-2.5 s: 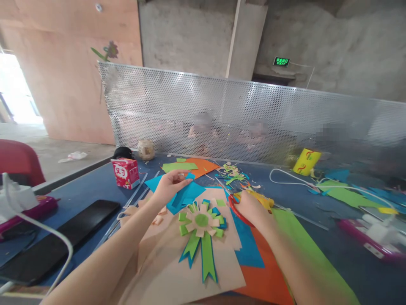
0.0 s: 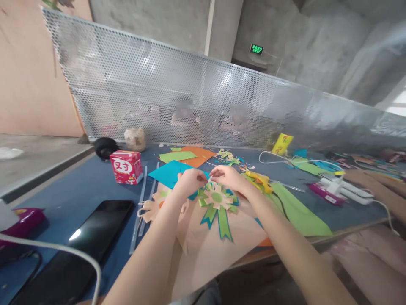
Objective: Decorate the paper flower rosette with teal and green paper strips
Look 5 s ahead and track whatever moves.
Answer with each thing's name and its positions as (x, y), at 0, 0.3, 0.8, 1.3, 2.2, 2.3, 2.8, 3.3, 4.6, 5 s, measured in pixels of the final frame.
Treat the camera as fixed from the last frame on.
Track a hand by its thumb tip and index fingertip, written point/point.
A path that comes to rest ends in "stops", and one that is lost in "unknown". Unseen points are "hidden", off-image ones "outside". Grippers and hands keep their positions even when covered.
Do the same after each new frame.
paper rosette with green ribbon tails: (216, 197) (216, 197) (216, 197) (216, 197) (217, 199) (217, 198) (217, 172) (213, 172) (223, 161) (224, 160)
left hand: (205, 181)/(208, 182) (211, 165)/(211, 165) (209, 181)/(206, 176) (210, 186)/(209, 180) (214, 192)/(210, 181) (215, 192)/(211, 178) (215, 170)/(208, 163) (203, 160)/(199, 162) (192, 188)/(191, 175) (193, 175)/(190, 169)
right hand: (212, 179)/(210, 175) (210, 178)/(207, 174) (225, 156)/(225, 158) (218, 182)/(213, 179) (223, 188)/(220, 182) (224, 185)/(218, 178) (226, 173)/(221, 162) (220, 178)/(217, 174) (230, 167)/(228, 165) (230, 166)/(228, 163)

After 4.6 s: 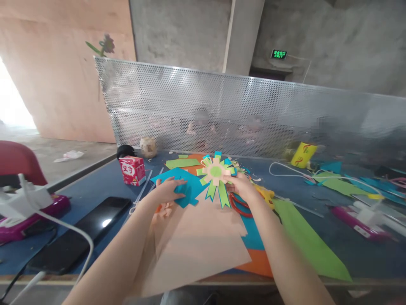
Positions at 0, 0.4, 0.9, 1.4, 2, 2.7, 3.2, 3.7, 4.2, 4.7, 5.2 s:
paper rosette with green ribbon tails: (216, 171) (215, 170) (209, 170) (207, 172) (207, 170) (211, 173) (214, 168) (205, 175) (205, 176) (208, 181) (209, 186)
teal paper strip: (180, 188) (179, 181) (182, 171) (177, 172) (180, 173) (182, 174) (190, 174) hidden hidden hidden hidden
left hand: (185, 195)/(187, 182) (186, 182)/(186, 177) (177, 163)/(187, 165) (188, 170)/(191, 163) (191, 173)/(191, 169) (194, 173)/(193, 171) (189, 168)/(188, 174) (197, 174)/(197, 174) (197, 174)/(197, 174) (200, 177)/(200, 178) (204, 181)/(200, 181)
right hand: (222, 177)/(222, 175) (220, 176)/(220, 174) (216, 176)/(215, 174) (213, 177)/(213, 174) (217, 173)/(216, 170) (218, 176)/(214, 171) (219, 174)/(218, 166) (211, 180)/(209, 170) (215, 182)/(212, 172) (238, 166)/(219, 173) (212, 184)/(212, 182)

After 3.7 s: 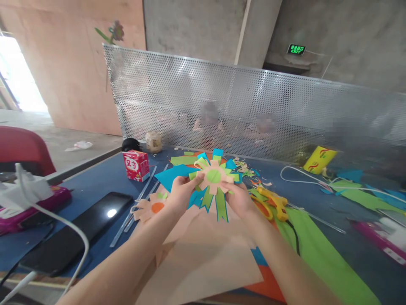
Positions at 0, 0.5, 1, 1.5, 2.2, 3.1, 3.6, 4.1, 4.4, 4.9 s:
paper rosette with green ribbon tails: (214, 176) (213, 177) (217, 183) (217, 189) (218, 189) (217, 190) (218, 191) (218, 191) (219, 193) (222, 192)
left hand: (205, 174)/(205, 174) (205, 174)/(204, 174) (208, 178)/(207, 179) (211, 183)/(208, 182) (212, 181)/(207, 180) (213, 182)/(209, 184) (211, 182)/(204, 185) (212, 182)/(199, 185) (212, 183)/(198, 186) (196, 172)/(195, 152)
right hand: (220, 182)/(218, 170) (224, 184)/(221, 172) (253, 169)/(229, 175) (221, 187)/(221, 183) (220, 183)/(219, 182) (220, 187)/(218, 181) (220, 188)/(220, 184) (221, 188)/(220, 182) (220, 189)/(219, 181) (222, 187)/(224, 184)

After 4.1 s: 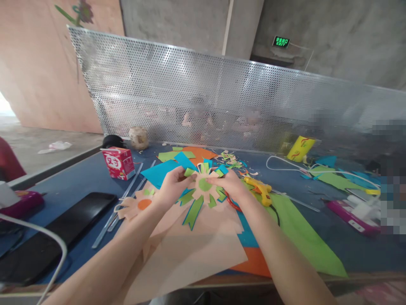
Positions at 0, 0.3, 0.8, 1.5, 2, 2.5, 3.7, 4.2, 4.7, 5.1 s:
teal paper strip: (185, 161) (186, 160) (188, 165) (185, 166) (190, 169) (191, 167) (188, 171) (189, 168) stops
left hand: (198, 175)/(185, 179) (198, 176)/(184, 180) (181, 166)/(179, 146) (187, 170)/(190, 168) (188, 173)/(193, 169) (190, 174)/(192, 170) (184, 168)/(187, 173) (187, 165)/(188, 167) (187, 164)/(188, 165) (196, 178)/(195, 167)

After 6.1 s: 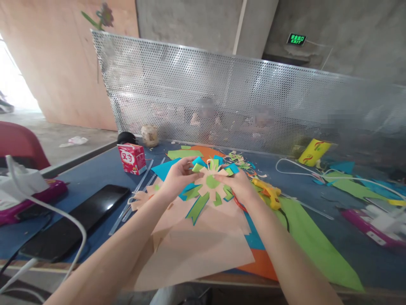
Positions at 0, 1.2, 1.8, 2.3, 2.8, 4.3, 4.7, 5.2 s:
left hand: (204, 175)/(201, 159) (205, 173)/(204, 165) (202, 168)/(202, 165) (203, 171)/(202, 168) stops

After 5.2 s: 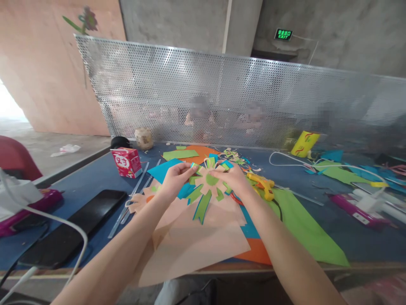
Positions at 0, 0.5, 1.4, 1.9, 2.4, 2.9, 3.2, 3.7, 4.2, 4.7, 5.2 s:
left hand: (199, 167)/(197, 168) (204, 173)/(202, 171) (201, 172)/(202, 168) (196, 170)/(199, 168) (197, 170)/(199, 169) (196, 173)/(200, 169) (195, 172)/(199, 169) (197, 173)/(200, 167) (203, 172)/(202, 168) (201, 172)/(199, 171) (197, 172)/(194, 170)
right hand: (210, 172)/(212, 168) (210, 172)/(213, 170) (212, 170)/(216, 167) (210, 171)/(212, 169) (211, 173)/(211, 168) (212, 171)/(212, 166) (212, 171)/(215, 165) (213, 170)/(217, 166) (211, 171)/(213, 165) (210, 172)/(211, 168) (234, 157)/(237, 154)

